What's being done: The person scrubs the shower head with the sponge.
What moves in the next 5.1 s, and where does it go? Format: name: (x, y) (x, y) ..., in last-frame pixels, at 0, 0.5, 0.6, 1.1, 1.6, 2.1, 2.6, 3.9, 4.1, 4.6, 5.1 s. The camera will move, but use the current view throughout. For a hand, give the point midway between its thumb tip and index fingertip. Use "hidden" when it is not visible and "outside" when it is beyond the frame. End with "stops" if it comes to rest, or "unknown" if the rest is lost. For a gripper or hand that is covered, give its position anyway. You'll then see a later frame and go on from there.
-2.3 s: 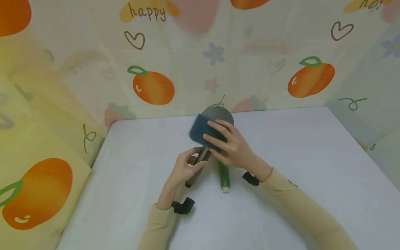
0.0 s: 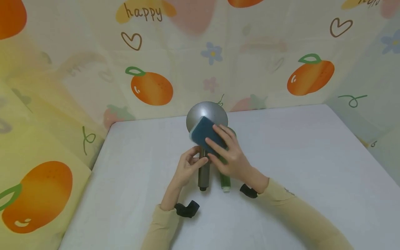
blue sponge: (208, 135) (227, 113) (227, 115) (217, 128) (217, 127) (228, 112) (215, 136) (227, 107) (230, 107) (236, 113) (231, 117)
right hand: (205, 145) (221, 125) (220, 128) (214, 139) (213, 138) (228, 115) (215, 143) (229, 106) (231, 106) (238, 113) (226, 121)

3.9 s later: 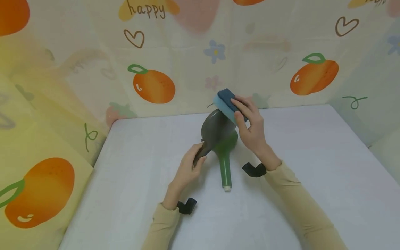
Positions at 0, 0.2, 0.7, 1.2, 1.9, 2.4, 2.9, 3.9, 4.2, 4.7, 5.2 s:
gray metallic shower head: (208, 145) (208, 145) (207, 143) (206, 145) (206, 144) (208, 147) (203, 134) (208, 146) (211, 150) (213, 151) (209, 147)
blue sponge: (229, 106) (232, 107) (238, 113) (233, 116) (225, 125) (230, 116) (209, 146) (215, 124) (225, 114) (221, 127) (225, 127)
left hand: (203, 151) (201, 150) (198, 149) (198, 149) (198, 148) (200, 149) (194, 147) (207, 154) (208, 157) (209, 158) (205, 152)
right hand: (231, 105) (234, 105) (241, 112) (229, 120) (217, 133) (220, 126) (204, 152) (213, 133) (219, 124) (216, 132) (220, 134)

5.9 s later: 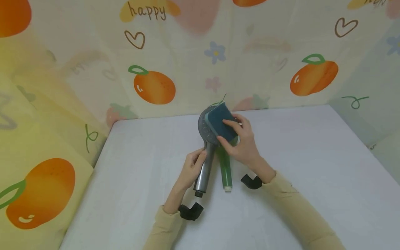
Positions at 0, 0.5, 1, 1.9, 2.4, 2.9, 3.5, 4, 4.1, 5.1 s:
gray metallic shower head: (210, 147) (212, 147) (198, 140) (191, 138) (199, 136) (193, 139) (196, 138) (201, 141) stops
blue sponge: (222, 123) (222, 118) (199, 173) (203, 178) (205, 155) (206, 191) (206, 155) (208, 176) (209, 170) (202, 183)
left hand: (206, 153) (207, 152) (192, 145) (187, 143) (196, 147) (193, 145) (194, 144) (201, 149) (202, 150) (197, 147)
right hand: (219, 128) (217, 124) (197, 182) (202, 186) (204, 168) (207, 195) (205, 164) (211, 185) (211, 181) (202, 191)

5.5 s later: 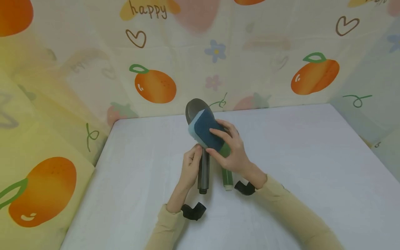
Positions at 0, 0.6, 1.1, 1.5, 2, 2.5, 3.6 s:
blue sponge: (207, 130) (205, 161) (205, 157) (203, 174) (203, 161) (206, 152) hidden
left hand: (198, 152) (201, 149) (196, 147) (195, 147) (190, 148) (195, 147) unknown
right hand: (204, 144) (204, 171) (204, 168) (204, 183) (205, 172) (207, 160) unknown

